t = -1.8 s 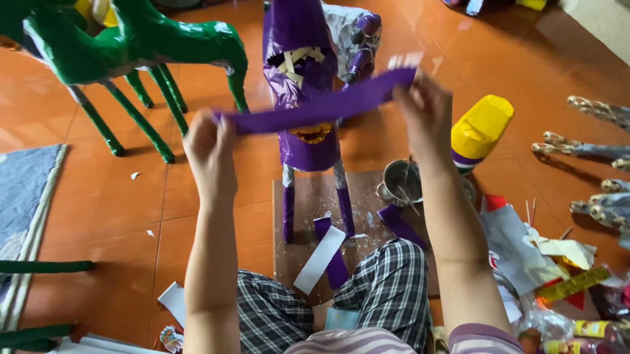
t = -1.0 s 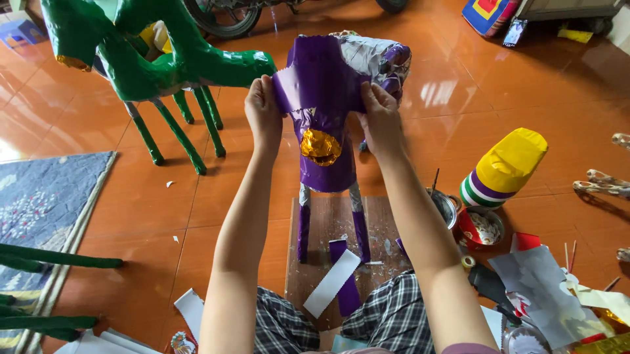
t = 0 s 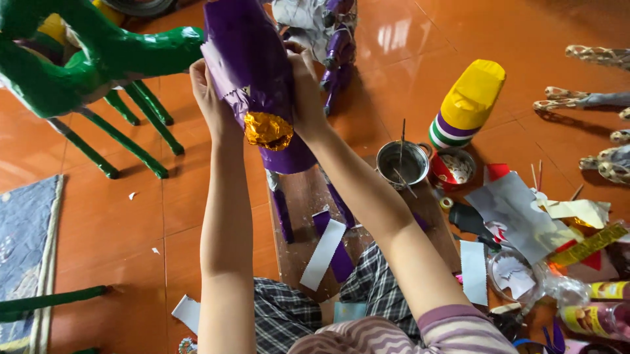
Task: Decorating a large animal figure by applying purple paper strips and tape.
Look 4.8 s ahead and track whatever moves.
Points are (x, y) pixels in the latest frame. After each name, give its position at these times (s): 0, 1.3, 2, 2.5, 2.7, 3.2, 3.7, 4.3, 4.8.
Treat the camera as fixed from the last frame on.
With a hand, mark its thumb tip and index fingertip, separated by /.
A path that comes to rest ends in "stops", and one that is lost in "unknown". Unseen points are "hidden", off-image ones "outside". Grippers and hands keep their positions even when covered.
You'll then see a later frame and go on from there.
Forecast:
purple paper strip: hidden hidden (395, 198) (392, 197) (392, 197) (344, 238) (315, 257) (319, 248) (322, 251)
thin glue applicator stick: (405, 183) (405, 183) (405, 183) (405, 183) (405, 183) (405, 183) (408, 174) (388, 184) (355, 213)
left hand: (209, 61)/(217, 67) (238, 127)/(221, 114) (305, 262)/(307, 259) (304, 261)/(310, 260) (304, 260)/(310, 259) (350, 256)/(339, 235) (318, 265)/(316, 256) (324, 267)/(318, 251) (320, 257)/(320, 256)
right hand: (284, 54)/(284, 50) (302, 116)/(304, 96) (392, 206)/(397, 202) (398, 200)/(398, 199) (394, 204)/(395, 206) (351, 238)/(350, 233) (412, 184)/(413, 172) (392, 199)/(382, 201) (384, 245)/(376, 240)

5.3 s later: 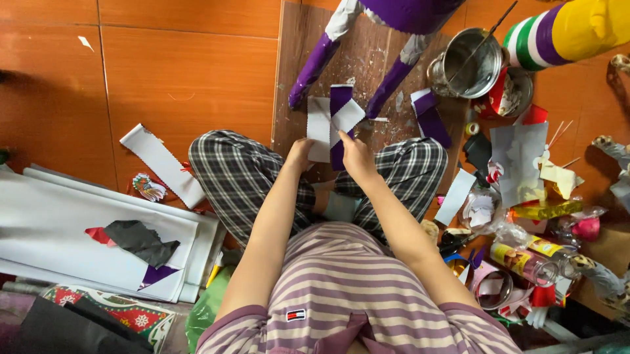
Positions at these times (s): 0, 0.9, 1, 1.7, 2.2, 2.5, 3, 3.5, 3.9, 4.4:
purple paper strip: (319, 130) (320, 127) (320, 130) (321, 128) (326, 121) (331, 126) (359, 113) (368, 120) outside outside
thin glue applicator stick: (337, 128) (349, 158) (347, 141) (328, 122) (369, 159) (485, 92) (521, 103) stops
left hand: (318, 147)/(316, 141) (313, 140)/(309, 145) (314, 141)/(307, 148) (318, 139)/(309, 145) (334, 157)/(317, 139) (325, 123)/(329, 123) (338, 113)/(346, 115) (350, 131)/(347, 114) outside outside
right hand: (345, 147)/(338, 135) (371, 201)/(364, 184) (363, 176)/(358, 160) (338, 155)/(333, 141) (383, 186)/(375, 176) (465, 122)/(469, 115) (377, 139)/(376, 131) (408, 122)/(406, 122) outside outside

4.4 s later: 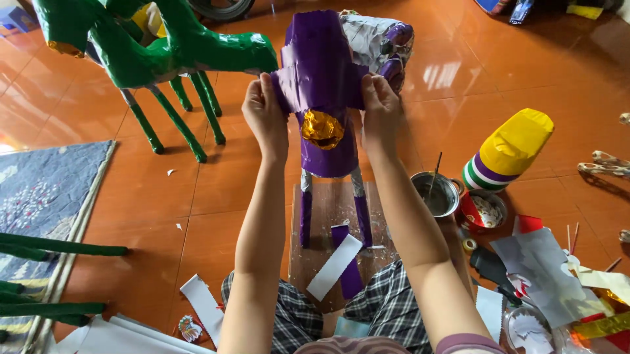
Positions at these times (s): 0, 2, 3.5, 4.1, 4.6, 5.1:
purple paper strip: (319, 90) (312, 107) hidden hidden hidden hidden
purple paper strip: (335, 266) (335, 266) (353, 261) (357, 275) (355, 277) (328, 266)
purple paper strip: hidden hidden hidden (368, 265) (355, 265) (355, 265)
thin glue applicator stick: (423, 205) (423, 205) (423, 205) (438, 200) (442, 197) (423, 200)
left hand: (260, 78)/(275, 96) (314, 99)/(273, 86) (336, 283)/(336, 282) (332, 285)/(331, 283) (328, 280)/(330, 276) (319, 271)/(317, 272)
right hand: (366, 75)/(358, 87) (341, 113)/(352, 92) (334, 291)/(338, 293) (436, 225)/(439, 212) (444, 220)/(450, 218) (426, 232)/(424, 229)

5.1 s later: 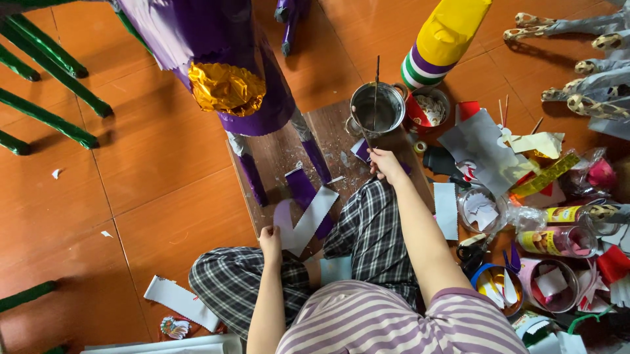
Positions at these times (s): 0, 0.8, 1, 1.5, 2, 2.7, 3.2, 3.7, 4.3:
purple paper strip: (283, 222) (284, 207) (286, 200) (286, 203) (290, 204) (294, 204) (297, 211) (298, 211) (292, 210)
thin glue applicator stick: (362, 129) (384, 137) (356, 154) (278, 196) (295, 229) (285, 208) (279, 195) (284, 196) (299, 175)
left hand: (277, 225)/(275, 226) (288, 227)/(278, 223) (289, 222)/(282, 216) (293, 228)/(283, 221) (307, 241)/(296, 235) (309, 247)/(299, 234) (306, 243)/(302, 237) (302, 244)/(301, 236) (301, 232)/(299, 226)
right hand: (370, 153)/(368, 149) (385, 147)/(375, 143) (369, 181)/(357, 174) (302, 201)/(302, 198) (323, 243)/(317, 237) (335, 262)/(328, 257) (305, 216)/(295, 204) (307, 216)/(299, 206) (330, 197)/(321, 187)

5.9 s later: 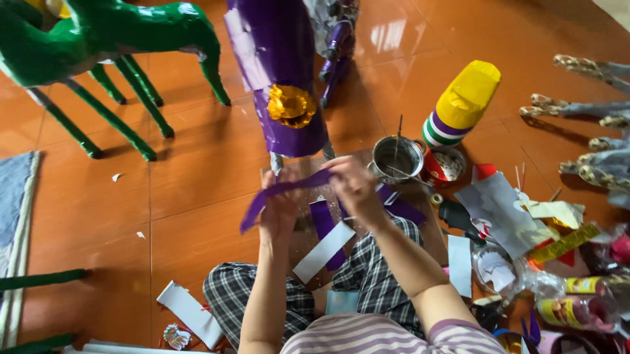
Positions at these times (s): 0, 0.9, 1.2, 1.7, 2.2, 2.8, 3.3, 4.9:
purple paper strip: (285, 187) (276, 73) (273, 77) (275, 79) (269, 85) (270, 86) (274, 88) (290, 87)
left hand: (274, 190)/(274, 171) (216, 90)/(220, 89) (221, 83)/(209, 75) (225, 67)/(228, 64) (227, 75)/(229, 65) (246, 72)/(242, 63) (260, 80)/(255, 71) (247, 75)/(275, 52)
right hand: (329, 179)/(325, 179) (332, 72)/(324, 69) (318, 83)/(318, 83) (313, 85)/(307, 84) (304, 87)/(296, 85) (301, 89)/(289, 86) (296, 96)/(274, 124) (283, 131)/(277, 109)

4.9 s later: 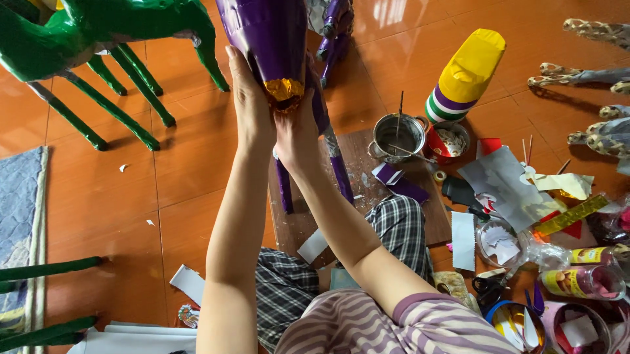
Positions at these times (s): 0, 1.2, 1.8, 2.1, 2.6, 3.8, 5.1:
left hand: (229, 49)/(259, 26) (254, 61)/(256, 43) (233, 56)/(264, 52) (232, 65)/(273, 74) (228, 69)/(268, 63) (273, 106)/(249, 68) (340, 140)/(329, 135)
right hand: (277, 110)/(270, 87) (301, 108)/(285, 120) (286, 123)/(283, 107) (270, 125)/(266, 97) (273, 131)/(262, 99) (296, 107)/(317, 60) (404, 188)/(393, 181)

